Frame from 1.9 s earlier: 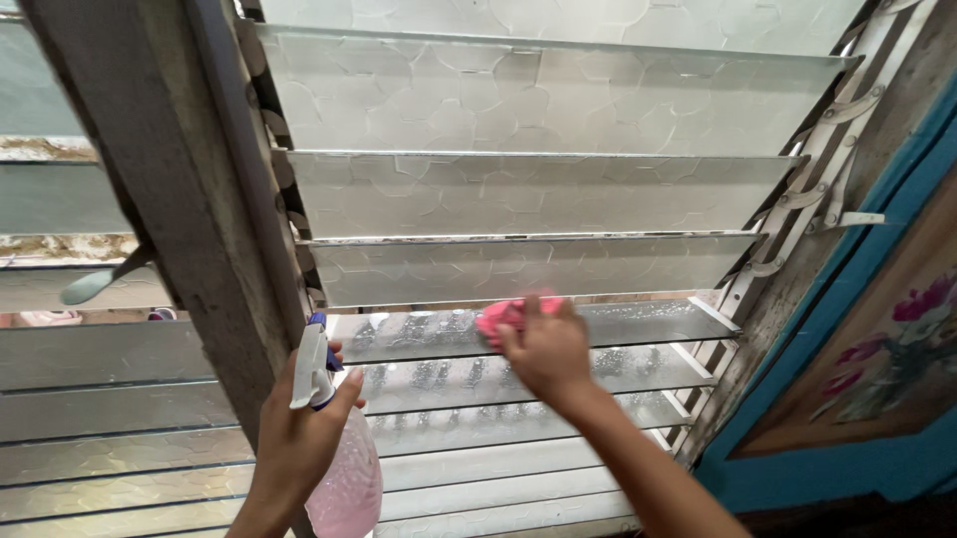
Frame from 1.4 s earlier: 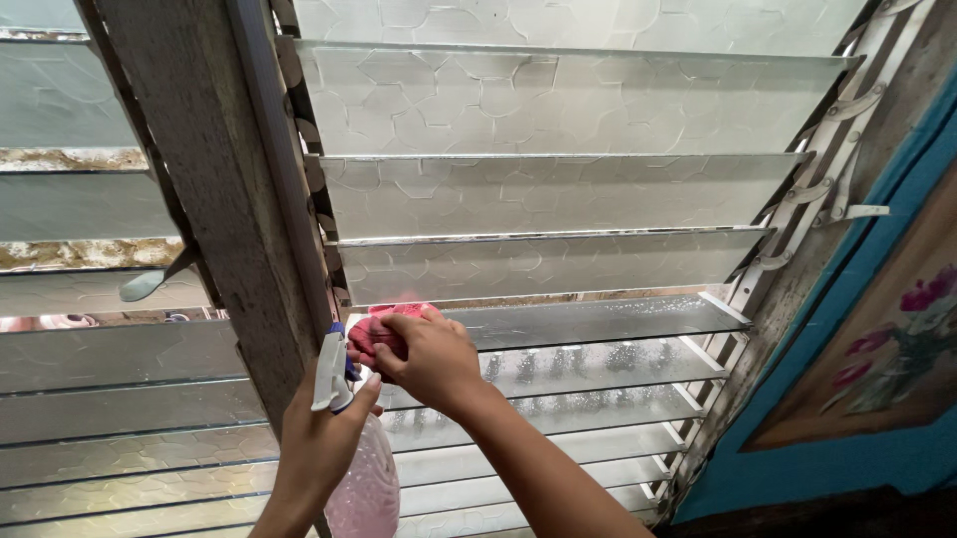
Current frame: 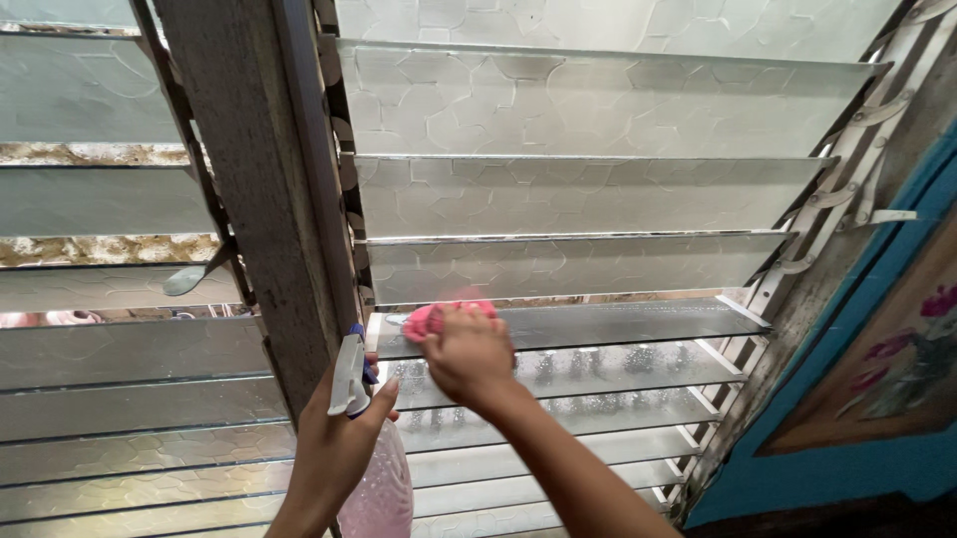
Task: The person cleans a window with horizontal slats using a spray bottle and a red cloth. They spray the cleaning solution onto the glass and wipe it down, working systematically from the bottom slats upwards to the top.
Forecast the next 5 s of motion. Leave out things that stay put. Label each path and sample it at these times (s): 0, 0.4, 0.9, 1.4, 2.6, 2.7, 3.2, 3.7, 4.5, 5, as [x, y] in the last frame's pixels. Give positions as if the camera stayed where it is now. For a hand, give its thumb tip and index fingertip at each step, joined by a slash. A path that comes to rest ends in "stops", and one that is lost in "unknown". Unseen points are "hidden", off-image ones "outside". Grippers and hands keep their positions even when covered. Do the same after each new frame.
spray bottle with pink liquid: [372, 471] [352, 472] [349, 475] [360, 473] [477, 462] [482, 462] [505, 462] [483, 473] [467, 485] [471, 491]
red cloth: [443, 318] [387, 323] [386, 324] [411, 328] [744, 353] [736, 369] [652, 373] [626, 358] [510, 373] [689, 369]
left hand: [396, 383]/[379, 362] [372, 383]/[357, 360] [368, 392]/[353, 366] [381, 391]/[362, 361] [494, 391]/[476, 374] [502, 392]/[484, 377] [525, 396]/[505, 378] [499, 404]/[480, 388] [482, 411]/[463, 393] [490, 419]/[469, 406]
right hand: [431, 335]/[447, 328] [374, 348]/[375, 325] [354, 347]/[361, 328] [405, 347]/[409, 319] [765, 344]/[767, 328] [773, 361]/[776, 346] [662, 354]/[663, 347] [599, 359]/[615, 359] [502, 396]/[492, 380] [678, 360]/[667, 352]

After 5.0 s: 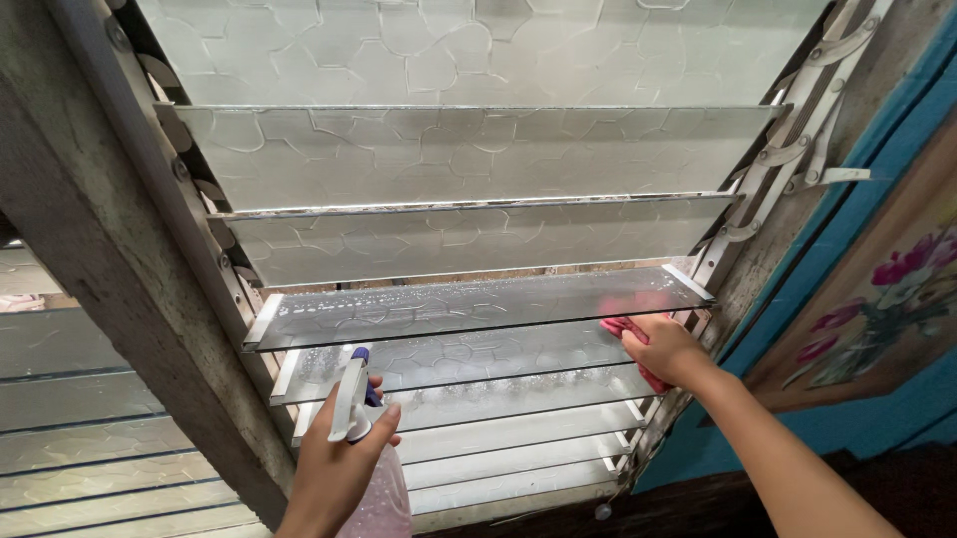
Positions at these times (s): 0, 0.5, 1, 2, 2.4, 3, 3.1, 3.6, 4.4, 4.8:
spray bottle with pink liquid: [375, 483] [384, 488] [367, 486] [255, 519] [260, 510] [268, 508] [270, 508] [284, 499] [273, 499] [259, 483]
red cloth: [636, 341] [643, 346] [634, 334] [317, 362] [360, 355] [629, 329] [595, 328] [345, 353] [431, 353] [544, 340]
left hand: [399, 403]/[382, 387] [407, 414]/[389, 394] [388, 411]/[370, 393] [275, 440]/[260, 414] [282, 428]/[271, 407] [294, 433]/[282, 410] [295, 434]/[281, 411] [304, 424]/[293, 397] [291, 417]/[266, 382] [279, 407]/[256, 378]
right hand: [624, 332]/[614, 323] [636, 357]/[638, 333] [626, 335]/[639, 358] [281, 387]/[292, 372] [354, 383]/[354, 358] [598, 339]/[616, 318] [565, 335]/[580, 326] [322, 377]/[333, 355] [426, 373]/[427, 350] [536, 357]/[538, 331]

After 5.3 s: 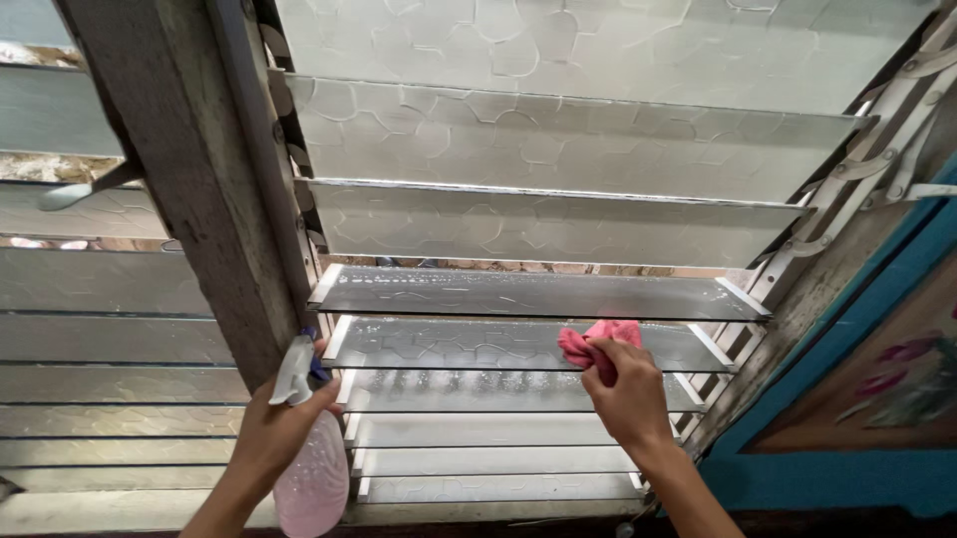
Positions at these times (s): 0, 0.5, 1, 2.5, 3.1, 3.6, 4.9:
spray bottle with pink liquid: [311, 451] [329, 493] [317, 497] [335, 452] [328, 447] [337, 455] [339, 442]
red cloth: [598, 342] [557, 401] [553, 356] [658, 355] [371, 363] [387, 372] [537, 353]
left hand: [340, 382]/[323, 348] [348, 432]/[321, 401] [337, 438]/[327, 427] [350, 424]/[331, 397] [342, 434]/[331, 396] [357, 438]/[333, 390] [349, 431]/[325, 377]
right hand: [586, 367]/[593, 339] [557, 443]/[557, 410] [533, 364]/[545, 382] [653, 368]/[661, 361] [344, 394]/[342, 366] [381, 388]/[378, 369] [511, 374]/[519, 352]

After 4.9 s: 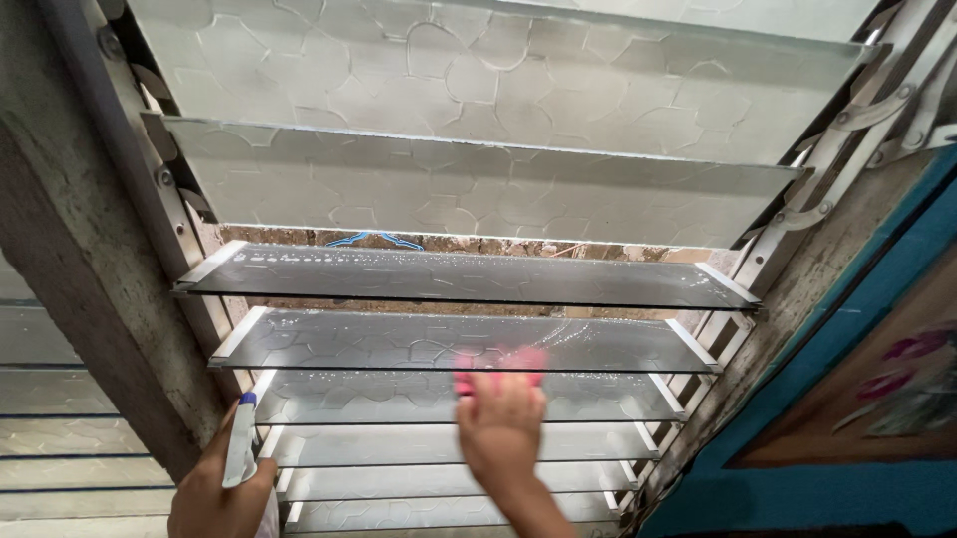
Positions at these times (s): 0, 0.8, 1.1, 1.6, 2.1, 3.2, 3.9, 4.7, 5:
spray bottle with pink liquid: [250, 478] [242, 470] [258, 430] [284, 474] [262, 470] [266, 458] [230, 499] [232, 512] [247, 506]
red cloth: [498, 372] [482, 375] [502, 371] [503, 368] [619, 350] [382, 333] [389, 335] stops
left hand: [264, 464]/[239, 397] [255, 451]/[233, 389] [277, 423]/[239, 362] [306, 418]/[285, 349] [301, 412]/[295, 340] [294, 415]/[293, 340] [276, 444]/[279, 430] [292, 445]/[284, 430] [304, 444]/[301, 424]
right hand: [466, 398]/[476, 371] [478, 399]/[479, 375] [477, 403]/[498, 362] [470, 412]/[495, 365] [612, 365]/[613, 336] [374, 351]/[377, 332] [398, 355]/[395, 326] [396, 357]/[396, 325] [391, 366]/[394, 327]

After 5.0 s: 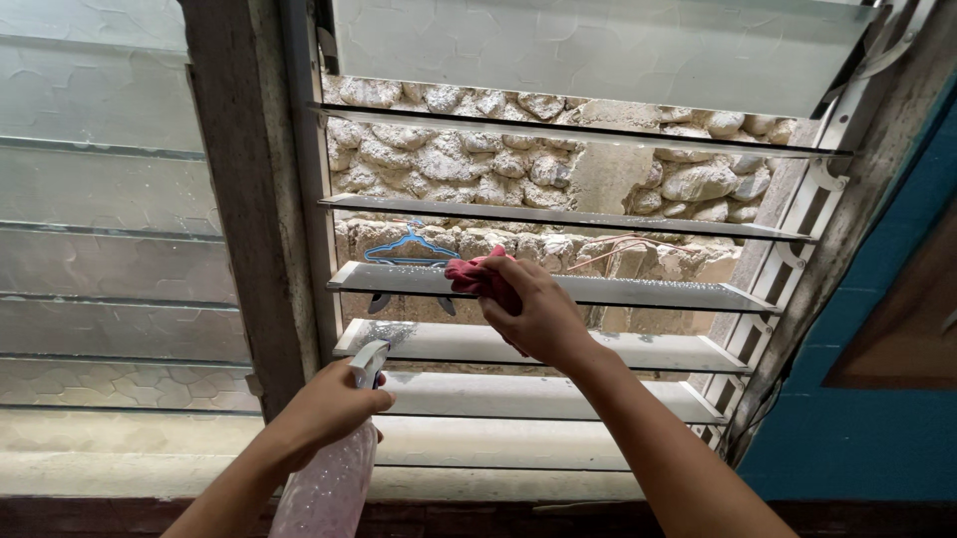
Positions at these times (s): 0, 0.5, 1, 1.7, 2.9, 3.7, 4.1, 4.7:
spray bottle with pink liquid: [332, 463] [363, 458] [388, 458] [420, 473] [538, 469] [590, 476] [612, 484] [667, 483]
red cloth: [481, 276] [481, 272] [481, 273] [499, 269] [719, 281] stops
left hand: [392, 396]/[383, 385] [422, 395]/[410, 382] [451, 396]/[438, 392] [484, 402]/[465, 401] [599, 403]/[573, 394] [658, 415]/[625, 398] [680, 419]/[641, 400] [730, 419]/[687, 399]
right hand: [483, 301]/[484, 264] [483, 297]/[482, 262] [481, 297]/[484, 261] [503, 293]/[497, 266] [717, 288]/[718, 263] stops

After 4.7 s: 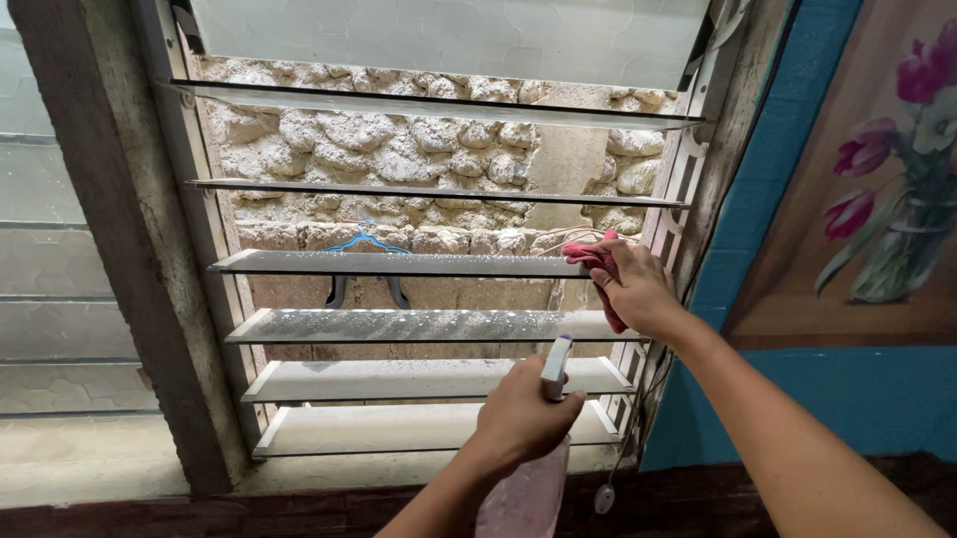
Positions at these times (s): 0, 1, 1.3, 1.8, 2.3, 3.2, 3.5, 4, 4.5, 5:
spray bottle with pink liquid: [529, 463] [550, 492] [556, 500] [548, 506] [519, 505] [440, 507] [419, 512] [358, 523] [293, 531] [263, 523]
left hand: [584, 396]/[554, 381] [590, 442]/[562, 428] [593, 439]/[565, 435] [589, 446]/[559, 444] [564, 433]/[539, 435] [486, 423]/[467, 448] [465, 426]/[452, 441] [408, 432]/[395, 447] [349, 437]/[337, 456] [316, 433]/[309, 443]

